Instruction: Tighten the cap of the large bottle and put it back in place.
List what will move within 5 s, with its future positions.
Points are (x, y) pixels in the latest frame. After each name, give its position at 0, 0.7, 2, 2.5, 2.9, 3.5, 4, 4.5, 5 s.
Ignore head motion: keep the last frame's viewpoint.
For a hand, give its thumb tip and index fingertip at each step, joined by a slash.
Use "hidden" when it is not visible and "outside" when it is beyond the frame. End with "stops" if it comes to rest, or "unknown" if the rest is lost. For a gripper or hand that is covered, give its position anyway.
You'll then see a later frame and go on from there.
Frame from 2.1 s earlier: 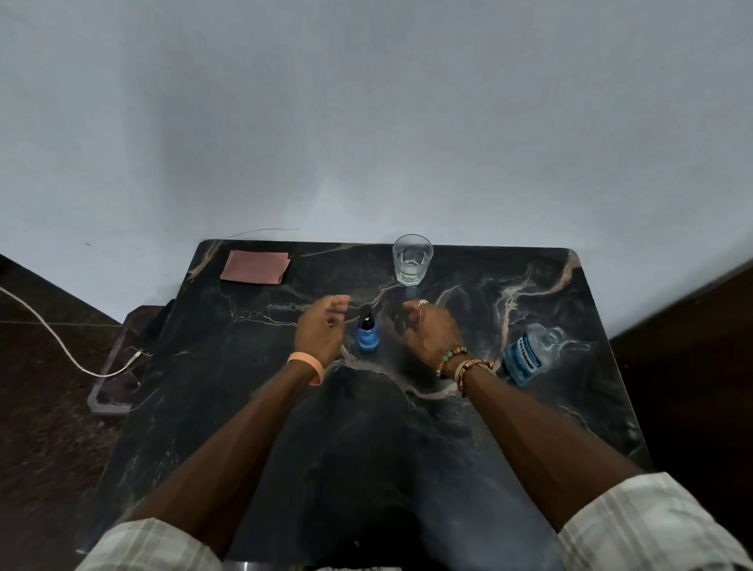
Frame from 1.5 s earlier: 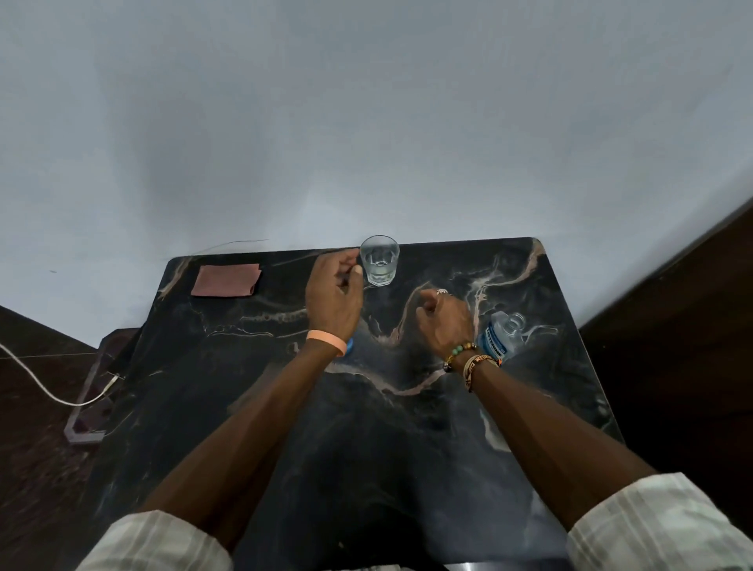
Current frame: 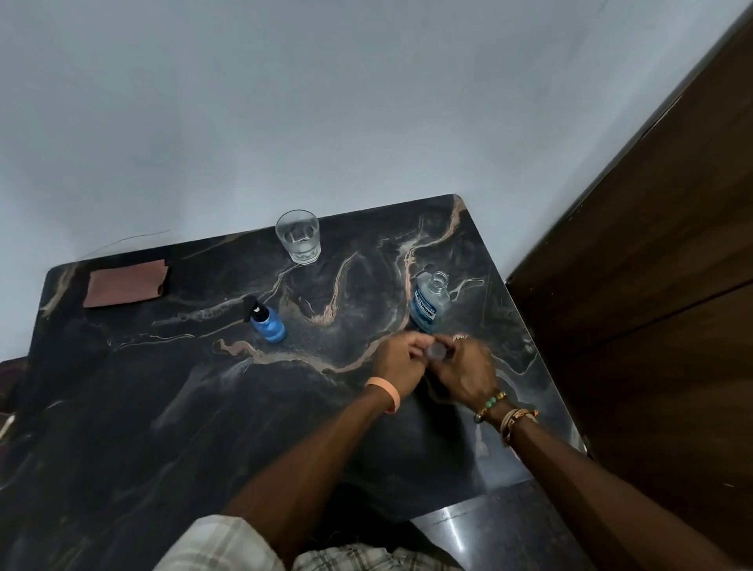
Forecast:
clear drinking glass: (299, 237) (299, 237) (299, 237) (300, 232) (303, 184) (142, 288) (150, 384) (153, 389) (158, 388)
white mouthwash bottle cap: (435, 351) (444, 269) (440, 283) stops
left hand: (423, 357)/(434, 344) (419, 270)/(434, 256) (294, 274)/(266, 253) (305, 244)/(283, 233) (306, 205)/(279, 183) (164, 308)/(122, 276) (168, 399)/(129, 382) (177, 411)/(134, 391) (197, 436)/(166, 425)
right hand: (426, 350)/(426, 344) (437, 275)/(439, 250) (317, 270)/(334, 236) (304, 252)/(307, 229) (303, 214)/(316, 176) (161, 318)/(159, 275) (167, 409)/(165, 376) (190, 408)/(174, 371) (272, 352)/(284, 327)

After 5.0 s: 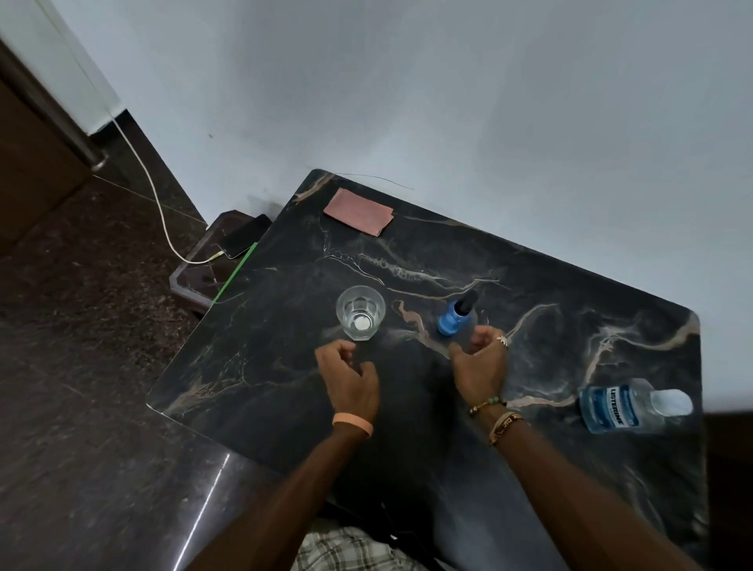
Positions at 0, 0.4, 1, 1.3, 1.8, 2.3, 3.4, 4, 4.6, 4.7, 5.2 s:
small blue bottle with black pump top: (454, 317) (455, 317) (442, 311) (445, 294) (479, 305) (450, 297) (394, 334) (393, 333) (399, 326) (398, 326) (391, 321)
left hand: (362, 369)/(353, 347) (449, 338)/(457, 318) (444, 331)/(438, 298) (450, 316)/(442, 283) (478, 330)/(477, 287) (418, 333)/(384, 278) (391, 334)/(360, 300) (392, 335)/(362, 299) (394, 332)/(366, 299) (394, 332)/(365, 299) (384, 329)/(351, 290)
right hand: (450, 345)/(473, 332) (464, 335)/(471, 299) (440, 323)/(452, 304) (444, 305)/(456, 290) (462, 298)/(478, 267) (429, 301)/(475, 245) (394, 355)/(383, 302) (386, 349)/(386, 302) (385, 342)/(392, 280) (386, 343)/(388, 284) (375, 345)/(390, 282)

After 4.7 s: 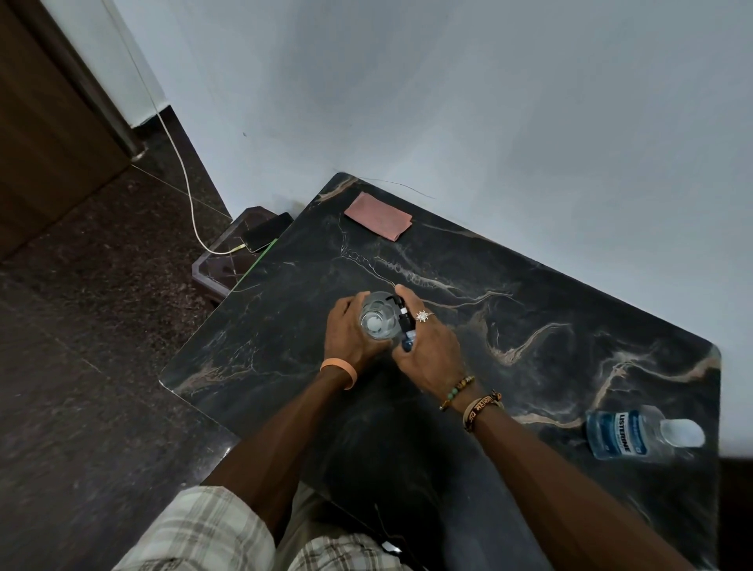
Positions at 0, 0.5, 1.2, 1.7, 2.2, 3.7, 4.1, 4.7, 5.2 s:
clear drinking glass: (380, 316) (372, 310) (374, 312) (374, 312) (374, 312) (374, 312) (373, 313) (377, 287) (444, 236)
small blue bottle with black pump top: (407, 328) (401, 323) (413, 323) (439, 331) (461, 353) hidden (458, 358) stops
left hand: (402, 334)/(377, 300) (393, 331)/(364, 290) (376, 325)/(392, 308) (409, 334)/(427, 320) (437, 359)/(455, 340) (368, 339)/(341, 290) (378, 342)/(366, 299) (384, 317)/(368, 275) (448, 267)/(434, 223)
right hand: (393, 344)/(400, 286) (382, 344)/(402, 285) (394, 334)/(414, 285) (426, 344)/(438, 297) (449, 363)/(466, 316) (396, 327)/(418, 270) (374, 337)/(384, 306) (369, 307)/(390, 278) (425, 260)/(454, 232)

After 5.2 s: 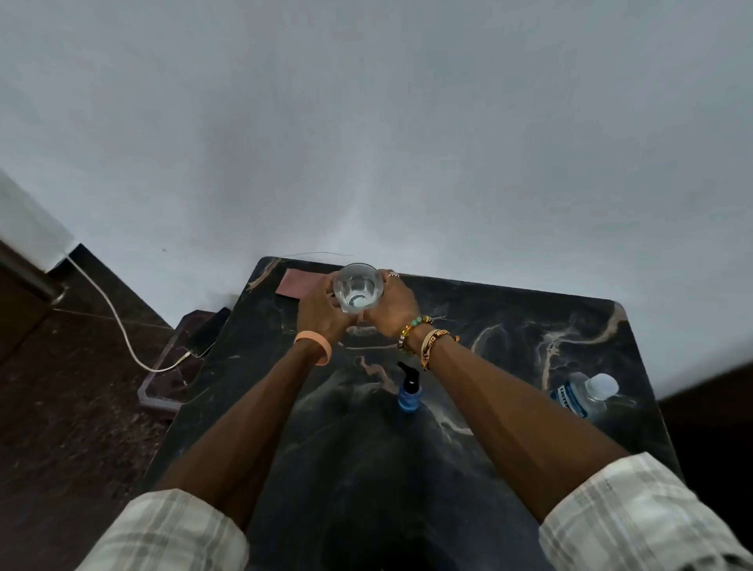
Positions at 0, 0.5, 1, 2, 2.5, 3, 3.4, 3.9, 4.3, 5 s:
clear drinking glass: (358, 288) (427, 282) (439, 290) (459, 293) (467, 288) (466, 295) stops
left hand: (370, 314)/(347, 280) (433, 307)/(411, 272) (440, 313)/(426, 276) (466, 308)/(451, 279) (473, 307)/(458, 277) (422, 305)/(430, 278) (382, 326)/(391, 315) (405, 321)/(403, 308) (516, 382)/(518, 354) (602, 419)/(597, 379)
right hand: (347, 315)/(365, 283) (414, 301)/(440, 273) (425, 309)/(451, 284) (448, 310)/(472, 289) (454, 304)/(479, 287) (469, 304)/(488, 269) (439, 342)/(433, 315) (460, 367)/(454, 350) (524, 397)/(524, 389) (585, 378)/(578, 381)

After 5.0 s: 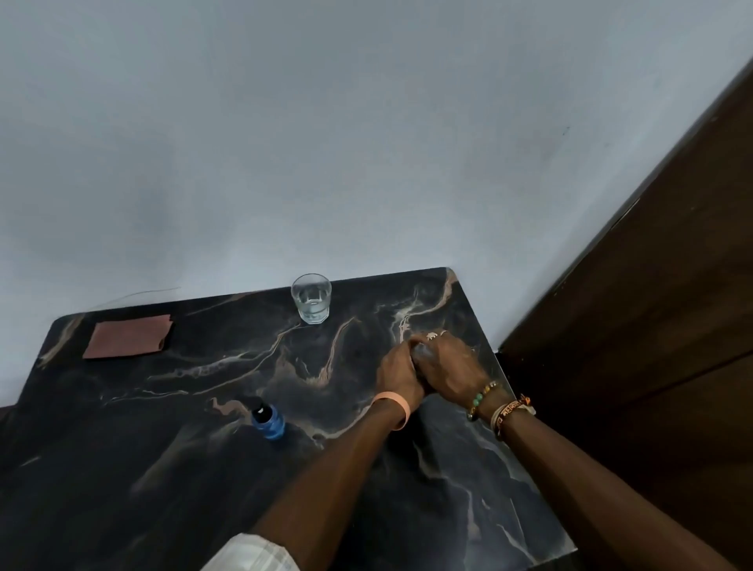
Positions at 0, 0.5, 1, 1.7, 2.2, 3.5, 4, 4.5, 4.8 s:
right hand: (416, 349)/(414, 353) (417, 352)/(423, 342) (420, 362)/(419, 346) (417, 370)/(412, 339) (417, 354)/(424, 341) (414, 367)/(414, 351) (408, 357)/(430, 342) (405, 351)/(430, 341) (406, 346)/(424, 334)

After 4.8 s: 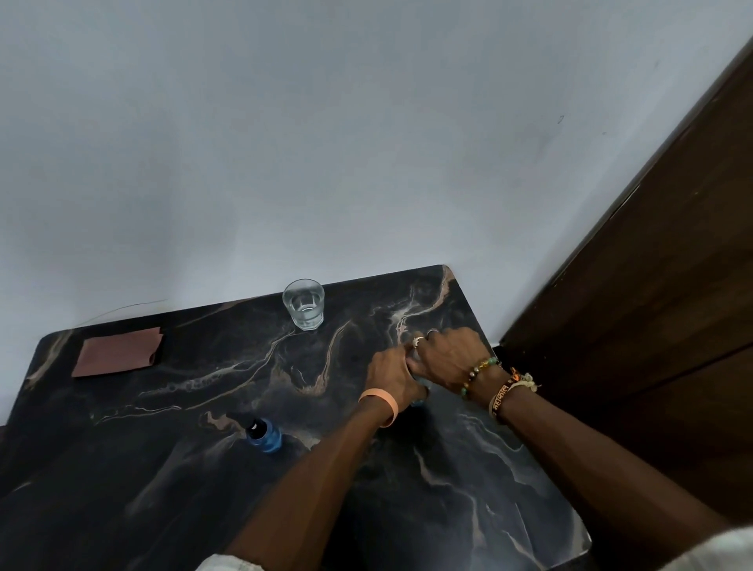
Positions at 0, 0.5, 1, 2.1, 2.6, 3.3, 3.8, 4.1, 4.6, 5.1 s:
left hand: (430, 393)/(423, 361) (429, 394)/(422, 361) (431, 394)/(419, 358) (428, 394)/(418, 360) (429, 395)/(422, 345) (429, 394)/(419, 354) (429, 395)/(419, 355) (428, 395)/(418, 360) (429, 395)/(420, 348) (422, 398)/(417, 362)

